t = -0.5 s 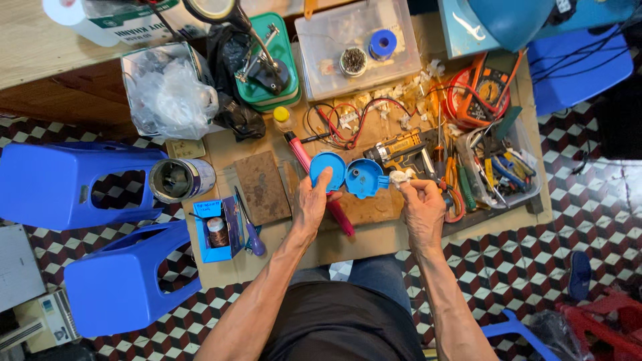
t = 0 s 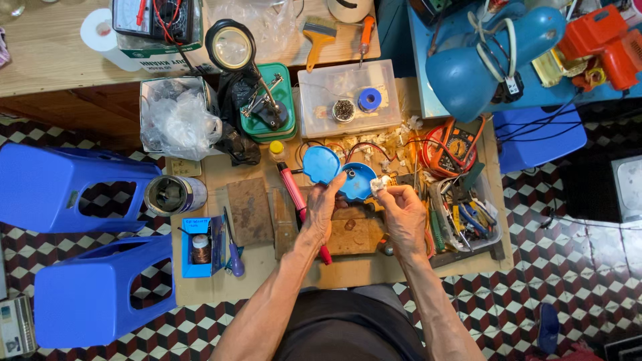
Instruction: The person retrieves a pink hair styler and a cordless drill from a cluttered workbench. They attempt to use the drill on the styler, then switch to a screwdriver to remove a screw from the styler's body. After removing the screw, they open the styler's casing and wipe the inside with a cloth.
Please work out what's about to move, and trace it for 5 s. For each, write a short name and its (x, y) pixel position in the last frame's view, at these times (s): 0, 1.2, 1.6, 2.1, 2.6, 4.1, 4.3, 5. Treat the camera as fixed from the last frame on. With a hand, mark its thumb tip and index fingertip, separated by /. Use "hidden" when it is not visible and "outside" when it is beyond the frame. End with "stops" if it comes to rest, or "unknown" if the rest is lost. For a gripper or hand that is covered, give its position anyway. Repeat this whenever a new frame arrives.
round blue plastic casing with lid: (340, 173) (359, 174) (360, 175) (361, 173) (359, 178) (374, 179) (375, 181) (366, 182)
small crumpled white cloth: (379, 186) (376, 178) (376, 177) (398, 172) (364, 186) (370, 201) (377, 202) (398, 205)
left hand: (340, 176)/(346, 178) (365, 170)/(369, 172) (368, 172)/(369, 166) (363, 170)/(368, 168) (350, 173)/(368, 171) (376, 173)/(381, 184) (378, 175)/(381, 198) (362, 176)/(364, 194)
right hand: (382, 192)/(384, 192) (374, 187)/(377, 185) (371, 186)/(379, 190) (400, 174)/(401, 170) (366, 201)/(364, 193) (379, 214)/(370, 205) (374, 205)/(369, 192) (404, 203)/(399, 205)

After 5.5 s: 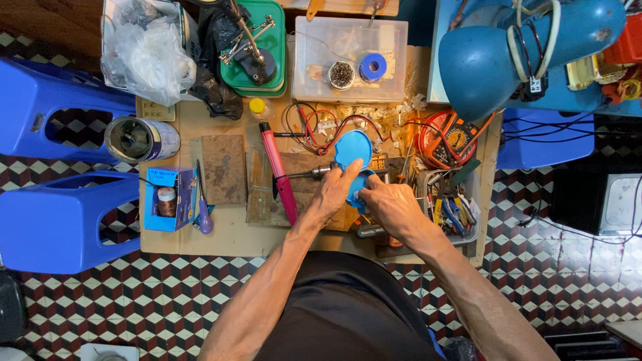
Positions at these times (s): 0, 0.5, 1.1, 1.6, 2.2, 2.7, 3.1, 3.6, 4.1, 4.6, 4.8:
round blue plastic casing with lid: (358, 170) (359, 174) (356, 172) (366, 179) (369, 184) (367, 187) (367, 193) (370, 198) (368, 200) (366, 196) (359, 195)
small crumpled white cloth: (358, 195) (365, 184) (389, 174) (369, 161) (372, 160) (360, 182) (358, 174) (362, 186) (362, 186) (358, 179) (359, 175)
left hand: (356, 164)/(354, 183) (358, 167)/(368, 182) (349, 172)/(358, 176) (357, 178)/(359, 186) (364, 185)/(367, 187) (365, 190)/(368, 184) (367, 191)/(366, 186) (370, 195)/(366, 190) (369, 197)/(368, 184) (367, 194)/(365, 180) (362, 191)/(361, 182)
right hand: (372, 207)/(369, 200) (364, 189)/(368, 181) (399, 169)/(395, 164) (376, 147)/(381, 143) (375, 161)/(380, 153) (363, 183)/(367, 176) (360, 175)/(368, 171) (368, 192)/(375, 186) (366, 187)/(373, 183) (363, 180)/(370, 175) (365, 174)/(372, 170)

